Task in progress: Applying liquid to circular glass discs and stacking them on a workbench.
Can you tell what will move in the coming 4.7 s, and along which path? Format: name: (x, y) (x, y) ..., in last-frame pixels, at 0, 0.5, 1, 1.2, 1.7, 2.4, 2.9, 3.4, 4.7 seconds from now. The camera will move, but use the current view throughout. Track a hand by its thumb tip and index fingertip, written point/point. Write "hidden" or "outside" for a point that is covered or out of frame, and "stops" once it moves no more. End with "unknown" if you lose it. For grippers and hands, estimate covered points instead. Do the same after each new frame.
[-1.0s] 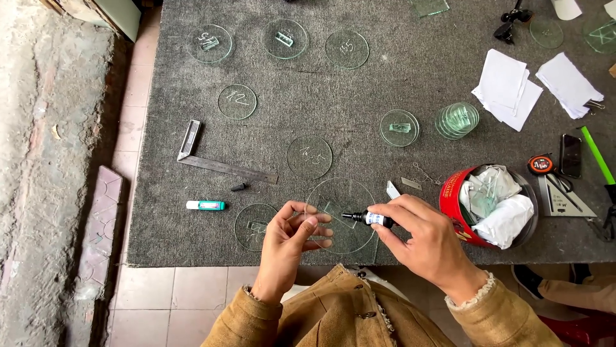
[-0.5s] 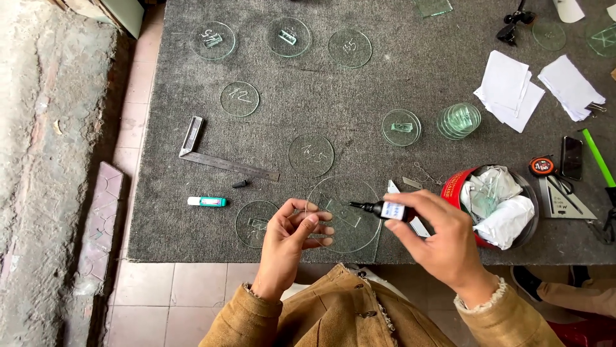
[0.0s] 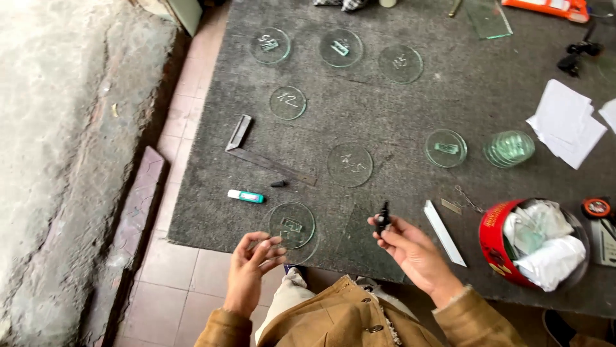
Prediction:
small black glue bottle: (383, 220) (262, 175) (247, 165) (247, 165) (247, 165) (257, 170) (259, 183) stops
black pointed bottle cap: (279, 183) (279, 182) (278, 181) (280, 181) (250, 134) (250, 156) (261, 179) stops
clear glass disc with rectangle outline: (292, 236) (217, 266) (217, 266) (220, 264) (215, 281) (212, 278) (216, 269) (225, 259) (380, 238)
left hand: (267, 242)/(267, 239) (194, 289)/(194, 285) (194, 289)/(194, 286) (198, 287)/(198, 284) (195, 308)/(194, 305) (193, 302)/(192, 300) (193, 290)/(195, 288) (201, 276)/(203, 273) (307, 249)/(298, 205)
right hand: (383, 234)/(376, 217) (264, 182)/(258, 174) (283, 186)/(281, 176) (285, 185)/(281, 174) (252, 137)/(252, 132) (249, 155)/(249, 152) (260, 185)/(257, 178) (327, 206)/(319, 187) (397, 253)/(395, 246)

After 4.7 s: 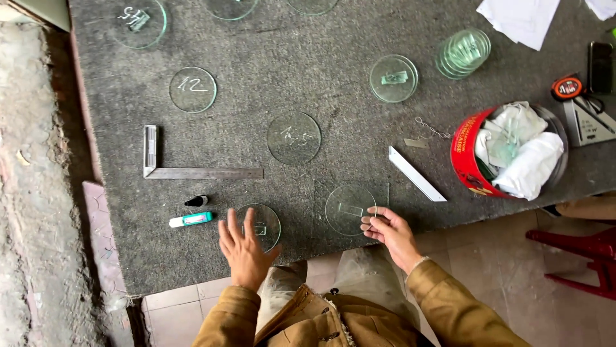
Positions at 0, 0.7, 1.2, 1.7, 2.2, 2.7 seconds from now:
numbered glass disc with glass handle: (257, 228) (261, 229) (320, 255) (350, 249) (325, 229) (311, 231)
left hand: (279, 249)/(250, 211) (275, 256)/(249, 206) (329, 290)/(317, 234) (321, 236)/(357, 234) (288, 226)/(330, 219) (285, 235)/(315, 217)
right hand: (371, 220)/(367, 212) (379, 216)/(378, 208) (360, 235)/(344, 230) (385, 240)/(380, 230) (455, 216)/(448, 227) (452, 220)/(446, 232)

